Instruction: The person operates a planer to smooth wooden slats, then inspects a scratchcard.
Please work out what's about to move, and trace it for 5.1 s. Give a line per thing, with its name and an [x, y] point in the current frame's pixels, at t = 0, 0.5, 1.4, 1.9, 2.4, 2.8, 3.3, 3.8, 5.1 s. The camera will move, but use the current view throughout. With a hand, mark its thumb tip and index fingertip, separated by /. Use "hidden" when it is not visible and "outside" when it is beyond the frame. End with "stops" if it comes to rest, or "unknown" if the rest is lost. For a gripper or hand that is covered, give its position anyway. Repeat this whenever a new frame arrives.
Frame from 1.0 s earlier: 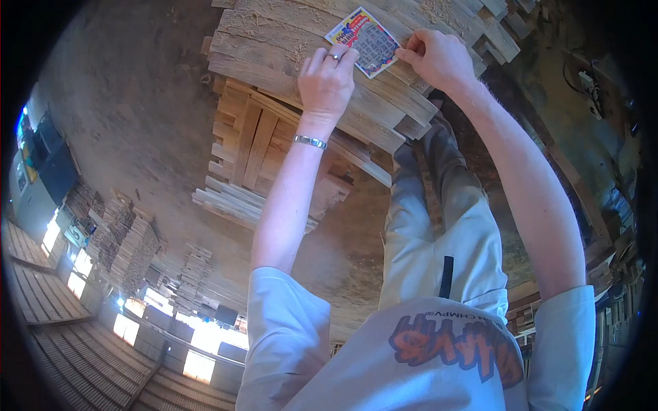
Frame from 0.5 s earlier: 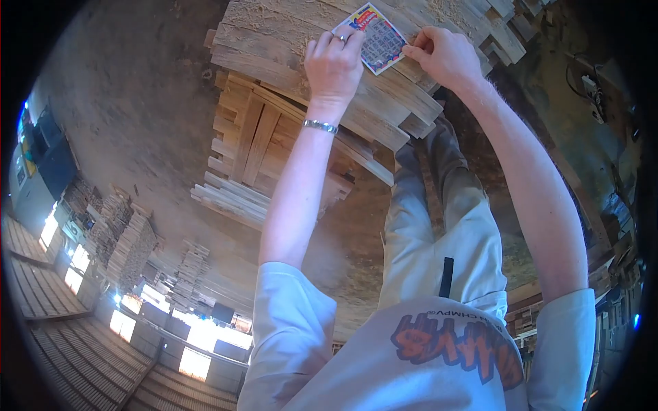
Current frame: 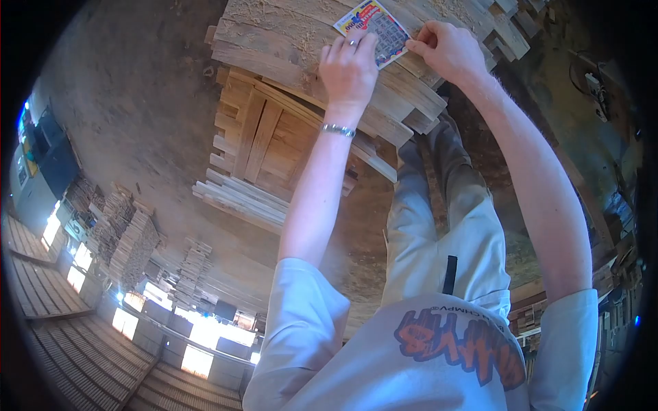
colorful lottery scratchcard: [374, 34] [373, 31] [373, 32] [375, 33] [374, 31] [375, 32] [382, 38] [370, 30] [430, 107]
left hand: [373, 42]/[375, 39] [394, 53]/[397, 49] [390, 57]/[397, 53] [369, 57]/[375, 54] [381, 67]/[384, 62] [373, 46]/[375, 43] [370, 17]/[370, 16] [394, 33]/[395, 29] [414, 91]/[406, 91]
right hand: [410, 44]/[425, 43] [410, 44]/[425, 43] [410, 44]/[426, 44] [410, 44]/[425, 45] [410, 43]/[426, 43] [410, 43]/[426, 43] [410, 44]/[426, 43] [410, 43]/[425, 41] [429, 105]/[452, 80]

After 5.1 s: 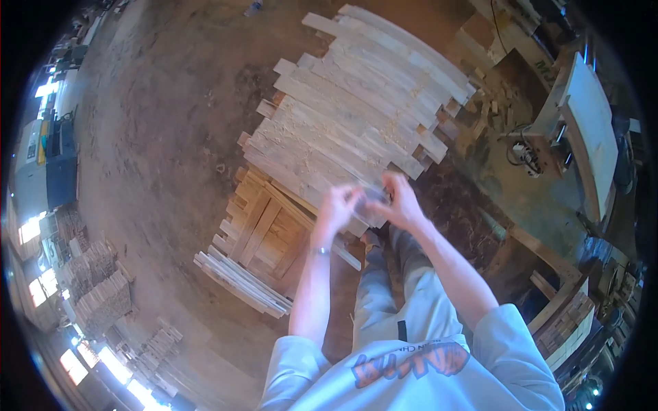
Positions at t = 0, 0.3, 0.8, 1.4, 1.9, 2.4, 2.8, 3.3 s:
colorful lottery scratchcard: [372, 200] [380, 284] outside hidden hidden hidden hidden hidden
left hand: [362, 191]/[359, 193] [369, 265]/[366, 275] unknown
right hand: [370, 198]/[385, 182] [380, 284]/[381, 280] outside unknown

